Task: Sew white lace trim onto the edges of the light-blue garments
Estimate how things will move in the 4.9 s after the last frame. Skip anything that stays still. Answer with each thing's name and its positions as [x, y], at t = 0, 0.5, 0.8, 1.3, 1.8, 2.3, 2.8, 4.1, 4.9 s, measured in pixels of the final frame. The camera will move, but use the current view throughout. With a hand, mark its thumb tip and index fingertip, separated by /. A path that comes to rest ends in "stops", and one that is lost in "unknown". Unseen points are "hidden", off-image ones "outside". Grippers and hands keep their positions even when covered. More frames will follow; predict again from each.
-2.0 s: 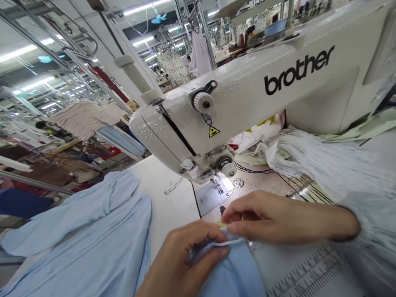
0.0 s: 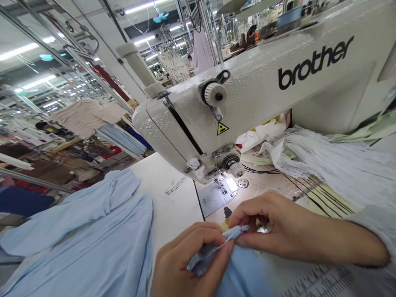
light-blue garment: [241, 272] [240, 269] [239, 268] [239, 270] [239, 265] [226, 230] [224, 233] [223, 228] [233, 234]
left hand: [227, 244]/[225, 250] [231, 246]/[230, 228] [227, 238]/[235, 227] [229, 240]/[238, 231] [229, 226]/[238, 218] [219, 196]/[222, 204] [219, 196]/[220, 203] [216, 194]/[210, 205] [221, 213]/[226, 210]
right hand: [240, 243]/[230, 235] [236, 239]/[232, 238] [236, 237]/[235, 236] [236, 233]/[239, 242] [240, 217]/[243, 226] [236, 188]/[237, 190] [235, 188]/[239, 188] [231, 183]/[235, 184] [241, 224]/[243, 221]

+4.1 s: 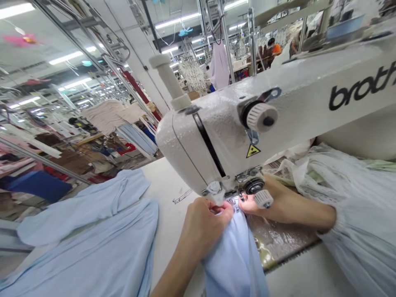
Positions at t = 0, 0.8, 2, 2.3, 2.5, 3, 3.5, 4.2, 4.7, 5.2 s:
light-blue garment: [236, 257] [249, 269] [244, 270] [244, 270] [245, 270] [243, 278] [244, 281] [246, 277] [250, 269] [253, 272]
left hand: [228, 212]/[221, 224] [236, 240]/[242, 237] [232, 216]/[228, 213] [230, 219]/[230, 214] [230, 218]/[231, 214] [228, 215]/[228, 213] [229, 217]/[231, 215] [233, 220]/[235, 218] [236, 234]/[243, 219] [239, 239]/[248, 223]
right hand: [248, 203]/[253, 207] [258, 257]/[260, 253] [253, 263]/[265, 251] [253, 262]/[265, 253] [251, 261]/[263, 249] [248, 236]/[251, 231] [254, 234]/[257, 234] [254, 234]/[254, 232] [260, 238]/[255, 242] [260, 226]/[261, 228]

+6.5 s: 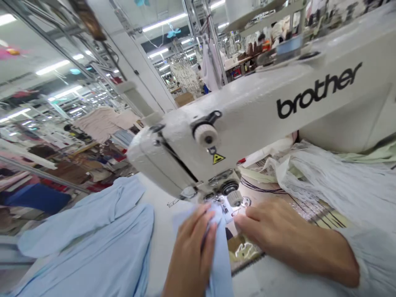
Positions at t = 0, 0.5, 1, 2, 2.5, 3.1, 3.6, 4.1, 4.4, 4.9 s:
light-blue garment: [220, 260] [212, 296] outside outside outside hidden hidden hidden hidden hidden
left hand: [217, 234]/[219, 221] [193, 256]/[192, 263] unknown
right hand: [246, 233]/[247, 237] [240, 266]/[246, 273] [223, 269]/[240, 288] [233, 257]/[248, 270] [232, 265]/[247, 279] outside unknown

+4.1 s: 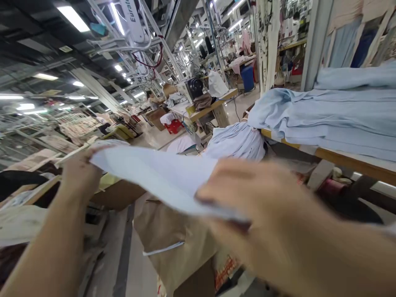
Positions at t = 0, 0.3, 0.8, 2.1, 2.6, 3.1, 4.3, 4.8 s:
light-blue garment: [173, 177] [187, 221] [197, 212] hidden hidden hidden hidden hidden
light-blue garment: [337, 111] [337, 111] [337, 111] [337, 111] [301, 114] [296, 111] [310, 120] outside
right hand: [205, 220]/[205, 221] [199, 284]/[203, 282] [212, 272]/[211, 249] unknown

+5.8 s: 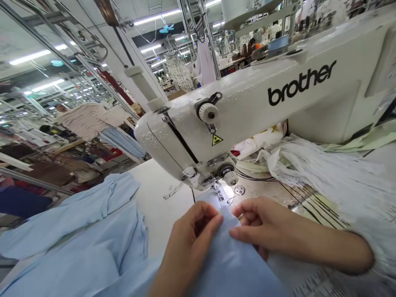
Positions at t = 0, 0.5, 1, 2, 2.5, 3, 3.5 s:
light-blue garment: [229, 260] [229, 269] [229, 267] [225, 263] [218, 252] [210, 250] [225, 254]
left hand: [221, 216]/[219, 222] [230, 216]/[228, 222] [226, 215]/[225, 220] [212, 220]/[220, 212] [215, 214]/[224, 205] [211, 203]/[219, 199] [215, 244]/[223, 224]
right hand: [232, 234]/[230, 225] [234, 228]/[230, 227] [238, 230]/[224, 229] [245, 232]/[229, 223] [237, 224]/[227, 212] [234, 223]/[225, 213] [246, 231]/[235, 226]

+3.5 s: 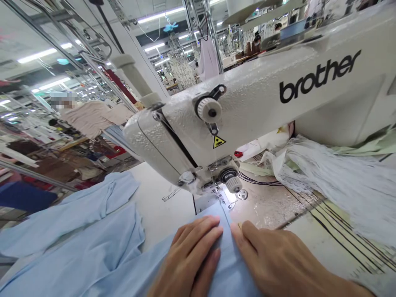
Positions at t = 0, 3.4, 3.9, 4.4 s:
light-blue garment: [226, 262] [214, 257] [214, 257] [215, 261]
white lace strip: hidden [243, 256] [247, 241] [226, 265]
right hand: [250, 241]/[237, 234] [249, 210]/[245, 205] [251, 273]/[234, 232] [243, 224]/[242, 225]

